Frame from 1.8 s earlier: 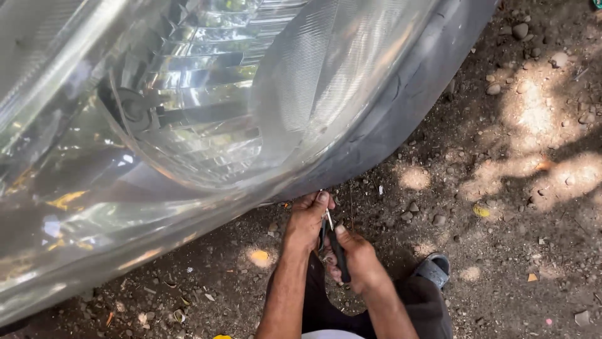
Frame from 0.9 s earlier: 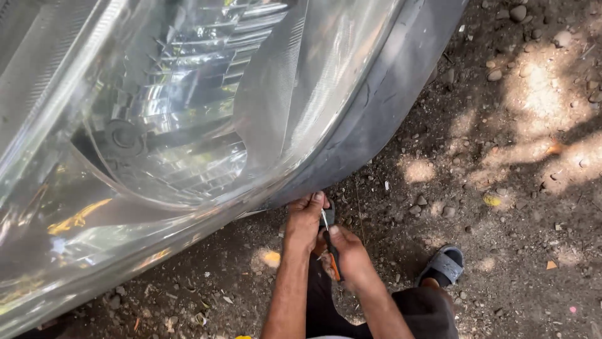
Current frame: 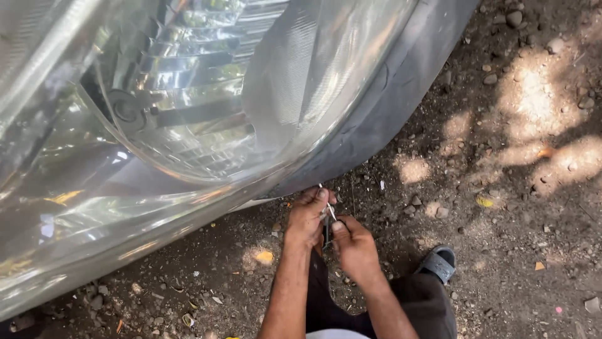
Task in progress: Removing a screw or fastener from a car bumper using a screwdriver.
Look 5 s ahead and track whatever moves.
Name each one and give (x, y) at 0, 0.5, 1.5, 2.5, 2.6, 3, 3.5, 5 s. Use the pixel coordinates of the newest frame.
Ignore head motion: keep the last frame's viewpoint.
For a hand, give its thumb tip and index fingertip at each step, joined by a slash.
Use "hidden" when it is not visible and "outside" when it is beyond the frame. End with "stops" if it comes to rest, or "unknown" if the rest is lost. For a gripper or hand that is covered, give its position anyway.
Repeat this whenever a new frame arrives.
black and orange screwdriver: (335, 219) (339, 222) (334, 224) (299, 287) (285, 276) (280, 242) (319, 225) (340, 269)
left hand: (324, 193)/(329, 198) (325, 187)/(331, 194) (324, 187)/(328, 189) (294, 246)/(297, 258) (281, 238)/(282, 252) (282, 212)/(281, 222) (314, 188)/(317, 193) (299, 213)/(307, 216)
right hand: (336, 227)/(330, 227) (345, 228)/(340, 226) (340, 230)/(335, 225) (313, 181)/(334, 182) (313, 178)/(333, 177) (321, 199)/(336, 197) (315, 239)/(327, 229) (342, 277)/(343, 272)

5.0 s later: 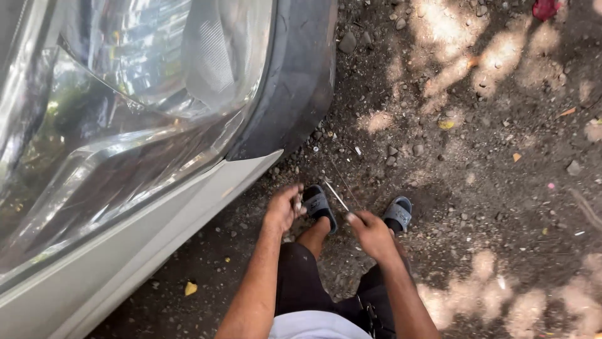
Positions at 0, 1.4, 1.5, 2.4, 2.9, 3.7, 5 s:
black and orange screwdriver: (347, 211) (299, 183) (299, 182) (310, 198) (310, 202) (302, 199) (251, 192)
left hand: (293, 185)/(301, 186) (269, 161)/(266, 158) (270, 160)/(268, 159) (267, 167)/(265, 166) (268, 160)/(263, 158) (270, 164)/(270, 170) (252, 175)/(269, 165)
right hand: (351, 216)/(351, 213) (300, 189)/(306, 182) (300, 189)/(306, 182) (312, 207)/(315, 200) (312, 211)/(314, 204) (303, 210)/(308, 197) (255, 184)/(249, 183)

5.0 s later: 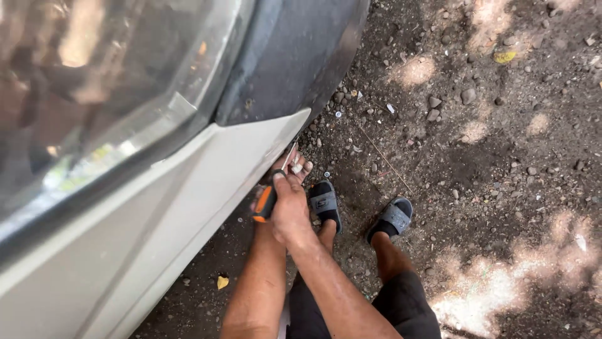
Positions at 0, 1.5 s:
black and orange screwdriver: (274, 186) (298, 162)
left hand: (272, 163)/(292, 147) (284, 158)/(285, 159)
right hand: (277, 175)/(269, 174) (301, 160)/(298, 166)

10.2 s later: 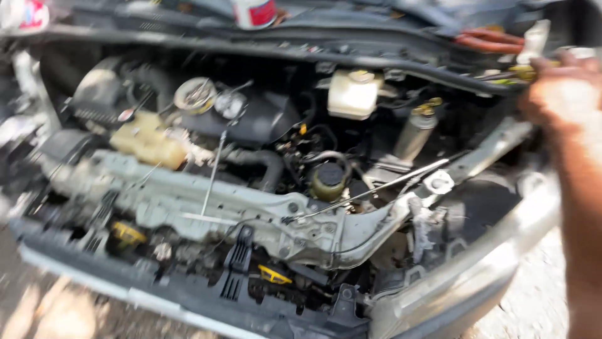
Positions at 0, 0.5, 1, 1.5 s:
yellow-handled pliers: (522, 72) (420, 189) (310, 315) outside

